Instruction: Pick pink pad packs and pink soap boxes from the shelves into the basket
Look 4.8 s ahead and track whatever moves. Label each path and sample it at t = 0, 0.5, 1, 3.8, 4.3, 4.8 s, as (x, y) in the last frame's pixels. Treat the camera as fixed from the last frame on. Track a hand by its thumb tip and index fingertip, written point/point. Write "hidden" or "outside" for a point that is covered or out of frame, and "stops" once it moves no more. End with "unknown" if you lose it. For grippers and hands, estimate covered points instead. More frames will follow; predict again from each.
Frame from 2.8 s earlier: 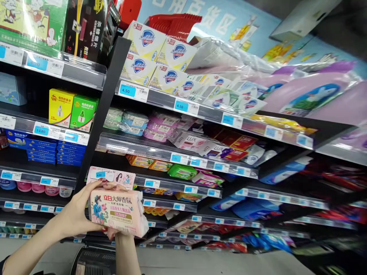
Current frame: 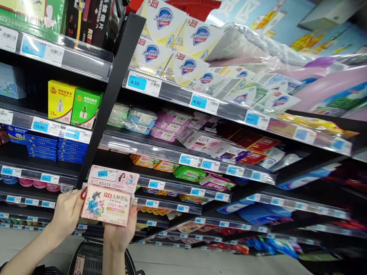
pink soap pack: (107, 205) (98, 208) (104, 210) hidden hidden hidden
left hand: (81, 193)/(86, 205) (75, 203)/(77, 222) (79, 187)/(76, 203) unknown
right hand: (134, 205)/(127, 189) (116, 195)/(109, 190) (134, 216)/(125, 207) (132, 184)/(128, 180) (116, 145)/(120, 140) (128, 154)/(127, 151)

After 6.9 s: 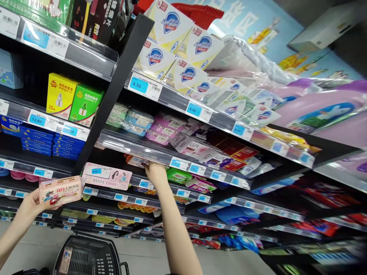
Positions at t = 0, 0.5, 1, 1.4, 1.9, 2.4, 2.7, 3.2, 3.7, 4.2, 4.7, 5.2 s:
pink soap pack: hidden (61, 193) (63, 194) (65, 194) (83, 184) (95, 188) (94, 188) (91, 196) (89, 192) (94, 184) (96, 182) (97, 200)
right hand: (141, 163)/(139, 160) (107, 170)/(104, 170) (106, 170)/(104, 171) (108, 172)/(103, 169) (112, 170)/(108, 167) (106, 189)/(101, 178) (106, 190)/(100, 183) (108, 201)/(103, 189) (109, 197)/(103, 189) (117, 184)/(111, 186) (127, 187)/(113, 180) (106, 220)/(119, 189)

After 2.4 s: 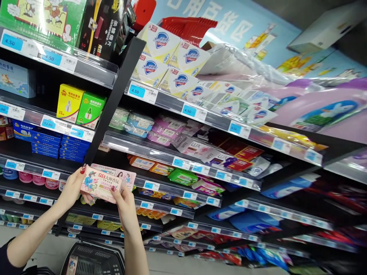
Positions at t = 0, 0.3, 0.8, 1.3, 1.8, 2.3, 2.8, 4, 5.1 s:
pink soap pack: (102, 185) (101, 185) (98, 191) (96, 188) (101, 181) (103, 179) (104, 195) (109, 191) (101, 184)
right hand: (112, 185)/(107, 176) (113, 186)/(106, 181) (114, 194)/(109, 186) (116, 191)/(109, 185) (123, 181)/(117, 184) (132, 183)/(118, 178) (113, 212)/(124, 186) (110, 168)/(111, 172) (118, 180)/(114, 190)

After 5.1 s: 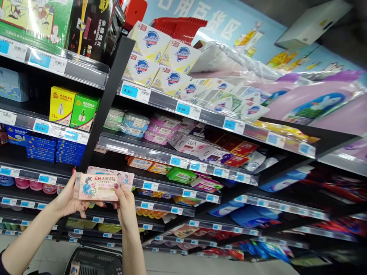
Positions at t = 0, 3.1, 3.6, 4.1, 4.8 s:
right hand: (114, 183)/(111, 193) (111, 162)/(112, 154) unknown

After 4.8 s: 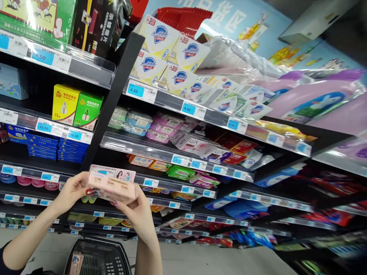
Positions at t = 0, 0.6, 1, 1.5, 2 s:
pink soap pack: (111, 188) (106, 211) (113, 216) (121, 214) (119, 205)
left hand: (94, 189)/(98, 178) (89, 226)/(94, 185) (95, 231)/(100, 189) (121, 229)/(113, 194) (102, 217)/(106, 185)
right hand: (115, 199)/(118, 185) (117, 250)/(126, 189) (125, 244)/(133, 199) unknown

